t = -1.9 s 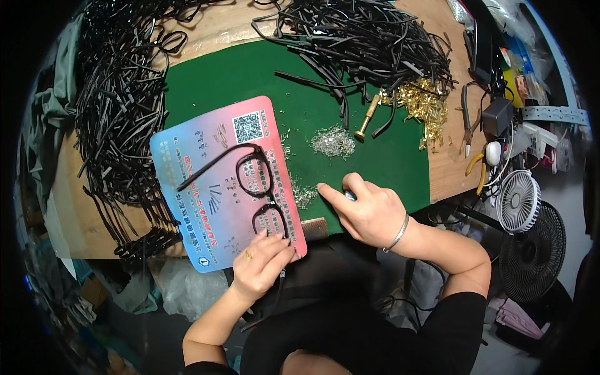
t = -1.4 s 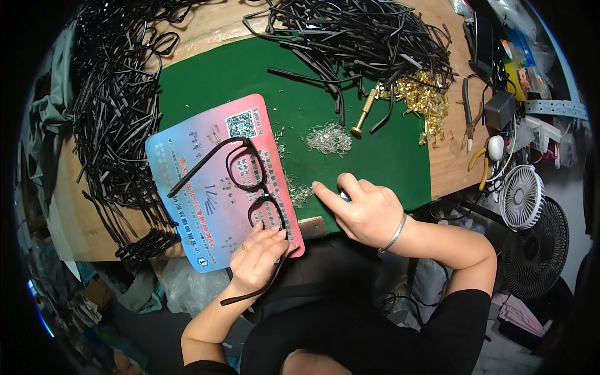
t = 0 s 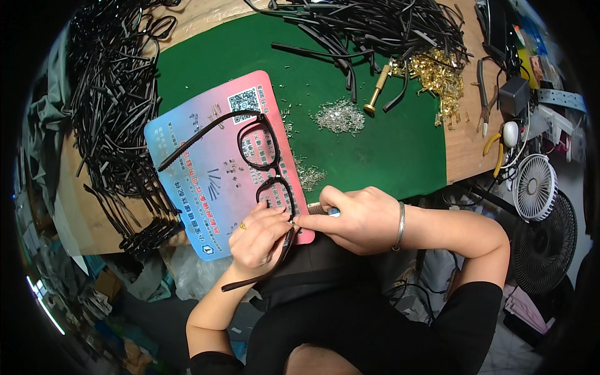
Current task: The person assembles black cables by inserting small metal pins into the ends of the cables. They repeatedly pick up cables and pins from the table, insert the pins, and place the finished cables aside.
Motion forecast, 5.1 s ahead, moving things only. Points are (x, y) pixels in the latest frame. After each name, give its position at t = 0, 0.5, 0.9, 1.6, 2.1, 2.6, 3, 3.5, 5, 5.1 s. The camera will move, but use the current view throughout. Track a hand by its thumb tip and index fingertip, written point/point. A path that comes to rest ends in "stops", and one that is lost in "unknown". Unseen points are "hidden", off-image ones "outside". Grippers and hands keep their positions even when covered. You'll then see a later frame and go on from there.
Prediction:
black eyeglass frame: (272, 172) (273, 171) (276, 169) (144, 289) hidden hidden hidden hidden hidden hidden
small brass screwdriver with blue cap: (333, 212) (320, 208) (324, 209) (336, 180) (341, 171) (347, 165) (352, 168) (349, 176) (351, 218) (348, 213)
stack of black eyeglass frames: (150, 234) (150, 234) (150, 234) (150, 234) (162, 236) (90, 243) stops
black temple arm: hidden hidden hidden hidden hidden hidden hidden hidden (289, 288) (321, 251)
left hand: (292, 225)/(287, 225) (291, 224)/(288, 224) (300, 226)/(291, 228) (141, 286)/(133, 276) (185, 240)/(158, 224) (96, 252)/(89, 242) (108, 221)/(92, 205) (124, 196)/(119, 187) (317, 252)/(328, 248) (322, 254)/(332, 247)
right hand: (333, 229)/(304, 220) (330, 226)/(302, 210) (330, 223)/(308, 208) (340, 192)/(326, 171) (343, 181)/(335, 166) (347, 173)/(340, 157) (347, 175)/(344, 164) (342, 189)/(341, 172) (332, 253)/(326, 240) (332, 250)/(327, 237)

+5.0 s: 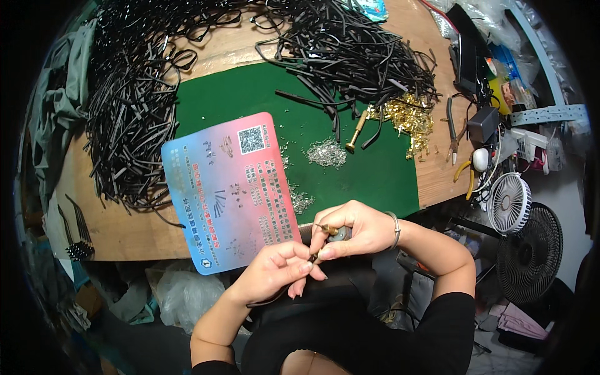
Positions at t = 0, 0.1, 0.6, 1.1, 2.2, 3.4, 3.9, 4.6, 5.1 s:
small brass screwdriver with blue cap: (335, 232) (332, 228) (345, 192) (351, 186) (309, 223) (350, 190) (331, 201) (320, 233) (323, 231)
black temple arm: (281, 292) (310, 261) (285, 226) (286, 222) (290, 221) (316, 223) (315, 231) (299, 226) (300, 227)
small gold hinge piece: (314, 257) (315, 257) (290, 218) (294, 213) hidden (322, 214) (314, 216) (303, 219) (305, 220)
left hand: (306, 262)/(316, 260) (310, 264)/(319, 259) (284, 230)/(288, 215) (287, 225)/(290, 211) (290, 219)/(288, 203) (319, 224)/(325, 211) (319, 235)/(324, 212) (302, 228)/(307, 214) (303, 229)/(302, 214)
right hand: (320, 259)/(314, 251) (320, 257)/(315, 249) (350, 207)/(343, 185) (345, 201)/(333, 177) (310, 222)/(294, 212) (334, 202)/(332, 187) (319, 223)/(313, 208) (326, 247)/(313, 221) (326, 240)/(312, 224)

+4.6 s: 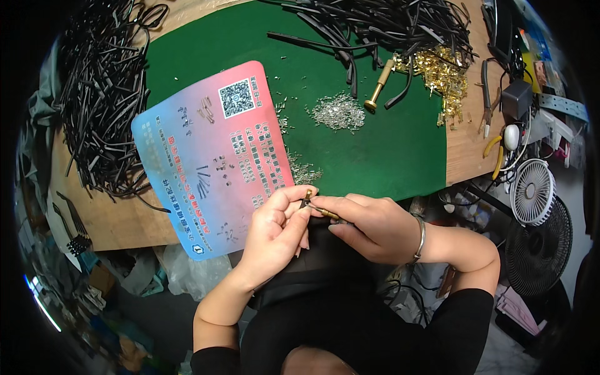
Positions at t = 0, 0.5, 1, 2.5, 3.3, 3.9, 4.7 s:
small brass screwdriver with blue cap: (329, 215) (333, 213) (328, 207) (440, 124) (423, 180) (363, 200) hidden
black temple arm: hidden hidden hidden (299, 183) (318, 221) (320, 226) (293, 199)
small gold hinge piece: hidden hidden hidden hidden (383, 191) (328, 220) (301, 189)
left hand: (307, 208)/(313, 189) (308, 207)/(308, 188) (308, 203)/(309, 183) (250, 209)/(272, 200) (320, 225)/(332, 207) (319, 232)/(332, 210) (295, 203)/(300, 180)
right hand: (336, 231)/(320, 201) (337, 224)/(320, 203) (332, 218)/(316, 196) (430, 122)/(436, 122) (393, 193)/(395, 185) (337, 214)/(338, 205) (334, 185)/(340, 132)

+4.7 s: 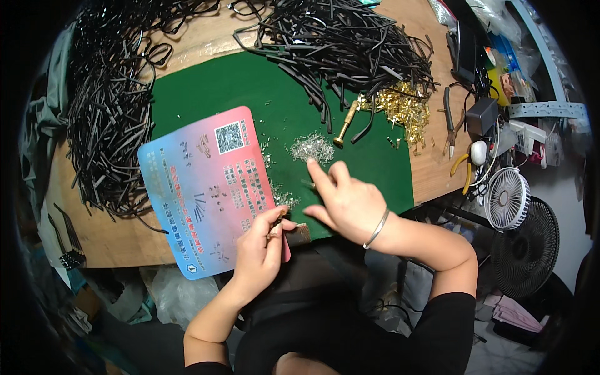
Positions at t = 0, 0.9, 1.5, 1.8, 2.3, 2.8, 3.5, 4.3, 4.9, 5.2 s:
small brass screwdriver with blue cap: hidden (348, 185) (302, 219) (294, 225) (294, 224) (289, 226) (316, 174) (332, 56) outside (306, 258)
black temple arm: hidden hidden hidden hidden hidden hidden (258, 281) (265, 259) (262, 258) (235, 257)
black temple arm: (277, 223) (272, 223) (270, 218) (274, 220) (275, 220) (273, 220) (267, 272) (242, 246) (229, 231) (184, 213)
left hand: (278, 227)/(282, 207) (274, 226)/(280, 207) (271, 221)/(274, 202) (277, 224)/(275, 201) (274, 226)/(273, 198) (273, 225)/(275, 198) (254, 227)/(257, 197) (254, 207)/(253, 201) (258, 208)/(253, 201) (237, 204)/(233, 199)
right hand: (312, 211)/(315, 165) (336, 199)/(326, 170) (314, 230)/(299, 209) (303, 238)/(283, 219) (297, 227)/(280, 221) (296, 234)/(286, 220) (305, 183)/(307, 173) (323, 60)/(334, 55) (266, 24)/(272, 20) (295, 255)/(290, 250)

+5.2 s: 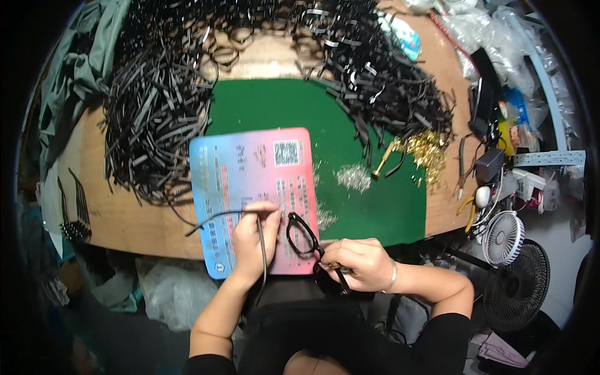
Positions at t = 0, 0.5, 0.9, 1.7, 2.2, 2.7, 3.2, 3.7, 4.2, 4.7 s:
small brass screwdriver with blue cap: (337, 267) (324, 274) (333, 261) (355, 223) (351, 224) (352, 223) (335, 230) (330, 224) (333, 227) (346, 217)
black temple arm: (264, 262) (282, 263) (290, 262) (299, 268) (299, 269) (289, 268) (287, 272) (296, 272) (299, 270) (251, 278)
black temple arm: (221, 215) (239, 223) (256, 242) (268, 251) (265, 248) (279, 221) (256, 198) (262, 207) (262, 229) (263, 183)
black eyeglass frame: (319, 253) (305, 260) (305, 260) (305, 262) (305, 262) (302, 269) (298, 267) (299, 267) (301, 263) (294, 223)
left hand: (275, 215)/(272, 210) (283, 217)/(283, 214) (286, 221)/(287, 215) (293, 227)/(296, 220) (295, 225)/(297, 220) (294, 226)/(295, 222) (295, 223)/(296, 221) (296, 223)/(297, 219) (294, 222)/(296, 216) (269, 218)/(274, 193)
right hand: (327, 265)/(325, 258) (327, 271)/(313, 261) (338, 263)/(327, 249) (348, 235)/(338, 216) (344, 236)/(334, 216) (341, 238)/(325, 220) (325, 245)/(310, 229) (327, 238)/(318, 225) (329, 241)/(319, 222) (349, 234)/(343, 210)

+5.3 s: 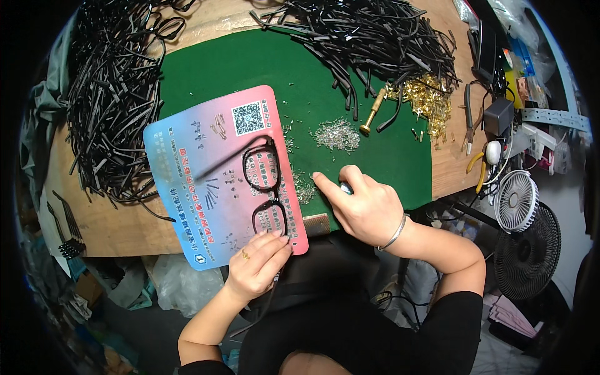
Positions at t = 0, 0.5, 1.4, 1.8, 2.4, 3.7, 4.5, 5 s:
small brass screwdriver with blue cap: (346, 188) (345, 182) (326, 227) (325, 224) (319, 224) (322, 206) (427, 133) (370, 205)
black temple arm: (268, 300) (277, 288) (264, 284) (264, 283) (272, 288) (153, 240) stops
black temple arm: (230, 157) (220, 132) (207, 126) (210, 124) (213, 123) (166, 184) stops
black eyeglass frame: (272, 193) (269, 184) (271, 185) (271, 184) (270, 185) (168, 244) stops
black temple arm: hidden hidden hidden hidden hidden hidden (122, 182) (291, 239)
left hand: (283, 252)/(287, 246) (281, 241)/(287, 235) (287, 237)/(279, 237) (285, 235)/(279, 236) (287, 236)/(278, 238) (151, 193)/(146, 184) (112, 190)/(103, 165) (287, 242)/(293, 222)
right hand: (337, 198)/(321, 178) (337, 197)/(318, 173) (322, 242)/(301, 234) (323, 240)/(295, 233) (319, 236)/(296, 224) (327, 220)/(318, 200) (410, 141)/(418, 138) (353, 215)/(351, 208)

